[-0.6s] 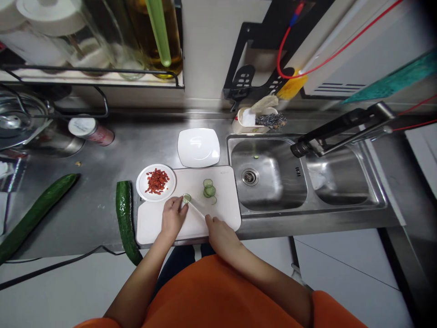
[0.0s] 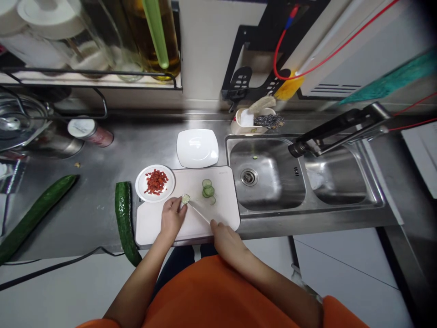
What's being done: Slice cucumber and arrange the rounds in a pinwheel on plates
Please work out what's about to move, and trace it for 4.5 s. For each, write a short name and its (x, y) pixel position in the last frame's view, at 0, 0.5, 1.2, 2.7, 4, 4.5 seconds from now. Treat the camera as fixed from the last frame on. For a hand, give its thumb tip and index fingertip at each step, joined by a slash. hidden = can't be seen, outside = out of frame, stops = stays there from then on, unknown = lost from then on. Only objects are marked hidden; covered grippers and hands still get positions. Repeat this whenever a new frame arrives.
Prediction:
kitchen knife with black handle: (204, 217) (221, 219) (221, 219) (213, 218) (218, 222) (219, 222)
cucumber slice: (207, 184) (207, 184) (208, 185) (197, 200) (185, 197) (185, 196)
left hand: (184, 204)/(183, 196) (196, 194)/(196, 186) (202, 185)/(204, 185) (195, 207)/(194, 199) (180, 200)/(180, 196) (207, 192)/(211, 188)
right hand: (223, 234)/(213, 230) (240, 237)/(231, 235) (239, 237)/(231, 234) (228, 231)/(220, 228) (238, 240)/(228, 235) (239, 242)/(228, 234)

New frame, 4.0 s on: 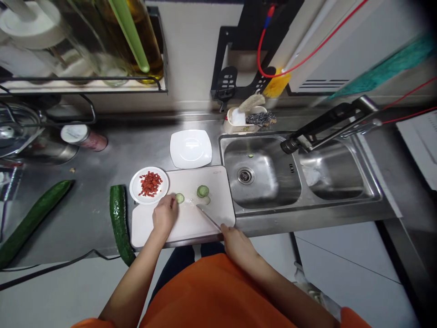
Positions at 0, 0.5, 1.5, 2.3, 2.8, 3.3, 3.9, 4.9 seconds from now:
cucumber slice: (203, 190) (204, 190) (191, 200) (191, 200) (192, 200) (181, 198) (177, 196) (177, 196)
cucumber slice: hidden hidden (202, 190) (202, 190) (202, 190) (202, 190) (202, 190) (192, 199)
left hand: (174, 201)/(175, 197) (202, 192)/(205, 187) (188, 204)/(189, 198) (188, 206)/(189, 198) (188, 205)/(189, 199) (178, 200)/(178, 201) (197, 193)/(197, 187) (187, 199)/(189, 200)
right hand: (233, 239)/(223, 233) (233, 240)/(223, 233) (229, 235)/(220, 229) (220, 231)/(213, 226) (220, 234)/(212, 228) (232, 242)/(222, 237) (232, 242)/(221, 235) (230, 235)/(223, 231)

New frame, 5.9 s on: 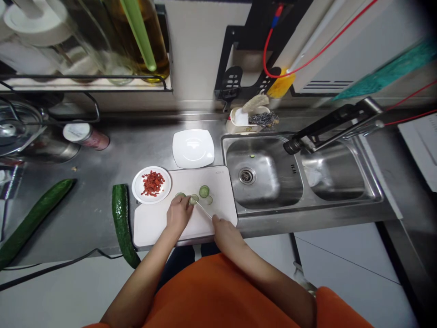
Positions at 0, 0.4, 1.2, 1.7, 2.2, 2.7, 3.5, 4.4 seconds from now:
kitchen knife with black handle: (208, 213) (214, 219) (214, 219) (215, 219) (214, 219) (218, 218) (209, 216) (216, 220)
cucumber slice: (194, 199) (195, 198) (182, 196) (180, 195) (180, 195) (180, 195) (180, 195) hidden
cucumber slice: (204, 190) (204, 190) (204, 190) (205, 191) (203, 191) (195, 202) (194, 201) (190, 199)
left hand: (190, 204)/(192, 198) (190, 201)/(191, 198) (178, 198)/(179, 196) (201, 194)/(203, 189) (197, 192)/(198, 193) (191, 201)/(192, 200) (190, 206)/(191, 201) (185, 201)/(186, 202)
right hand: (222, 228)/(214, 224) (233, 239)/(223, 234) (235, 238)/(225, 234) (233, 239)/(224, 233) (234, 238)/(224, 233) (235, 234)/(227, 230) (224, 231)/(216, 227) (234, 238)/(226, 235)

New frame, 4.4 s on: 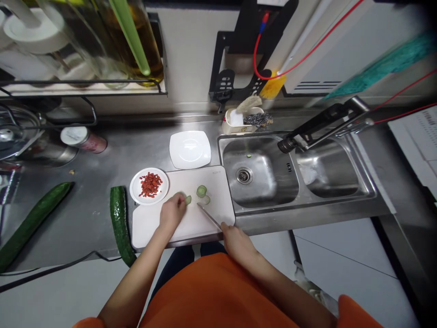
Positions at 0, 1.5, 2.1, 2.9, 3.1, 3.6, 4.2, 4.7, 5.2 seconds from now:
cucumber slice: (188, 200) (178, 195) (178, 195) (178, 195) hidden hidden hidden hidden hidden
cucumber slice: (201, 190) (195, 202) (195, 201) (182, 197) (179, 197) stops
cucumber slice: hidden (202, 190) (202, 190) (202, 190) (202, 190) (202, 190) (197, 195) (195, 202) (195, 201)
left hand: (183, 201)/(184, 202) (189, 203)/(190, 201) (188, 202)/(191, 201) (180, 200)/(179, 201) (173, 199)/(173, 198) (198, 192)/(200, 189) (194, 197)/(194, 197) (188, 202)/(191, 203) (189, 201)/(191, 203)
right hand: (231, 236)/(223, 234) (232, 232)/(224, 229) (224, 233)/(216, 227) (233, 241)/(224, 237) (233, 239)/(223, 236) (235, 239)/(225, 234) (234, 237)/(228, 235) (226, 234)/(219, 230) (224, 232)/(216, 228)

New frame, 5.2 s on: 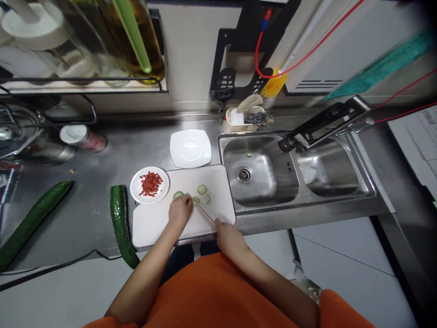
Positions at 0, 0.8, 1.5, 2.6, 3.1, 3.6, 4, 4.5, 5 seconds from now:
kitchen knife with black handle: (210, 217) (214, 220) (216, 220) (210, 215) (210, 215) (211, 217) (218, 223) (218, 221) (227, 198)
cucumber slice: (195, 200) (180, 196) (178, 195) (178, 195) (178, 195) (178, 195) (178, 195) hidden hidden
cucumber slice: (202, 189) (202, 189) (202, 188) (196, 200) (196, 200) (195, 199) (194, 198) (181, 197) (179, 198)
left hand: (189, 201)/(191, 202) (176, 197)/(176, 198) (199, 191)/(199, 189) (190, 200)/(191, 200) (190, 200)/(191, 200) (191, 200)/(191, 201) (190, 200)/(189, 200) (183, 200)/(183, 190) (181, 201)/(186, 195)
right hand: (224, 231)/(217, 227) (233, 239)/(223, 235) (233, 239)/(223, 233) (225, 231)/(217, 226) (225, 231)/(217, 226) (227, 236)/(217, 230) (236, 241)/(228, 238) (233, 236)/(226, 235) (229, 220)/(224, 204)

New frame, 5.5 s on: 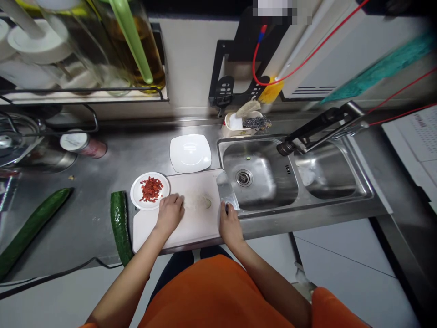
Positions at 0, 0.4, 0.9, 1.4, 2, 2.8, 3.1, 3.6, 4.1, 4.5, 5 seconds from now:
white square plate: (190, 153) (190, 153) (191, 153) (200, 191) (201, 195) stops
cucumber slice: (177, 203) (175, 204) (175, 204) (175, 204) (175, 204) (174, 204) (175, 204) (175, 205) (183, 206) (194, 203) (199, 181)
left hand: (180, 205)/(184, 201) (177, 182)/(175, 176) (176, 165)/(174, 166) (182, 206)/(180, 208) (185, 211)/(181, 213) (172, 209)/(170, 208) (172, 208)/(170, 208) (172, 208)/(171, 208) (180, 208)/(177, 208) (192, 202)/(191, 200) (195, 181)/(199, 182)
right hand: (227, 217)/(223, 203) (222, 192)/(222, 183) (213, 161)/(210, 160) (225, 200)/(222, 198) (226, 206)/(223, 203) (224, 207)/(224, 200) (219, 205)/(218, 196) (215, 205)/(213, 198) (195, 203)/(190, 197) (197, 201)/(196, 199) (201, 182)/(203, 182)

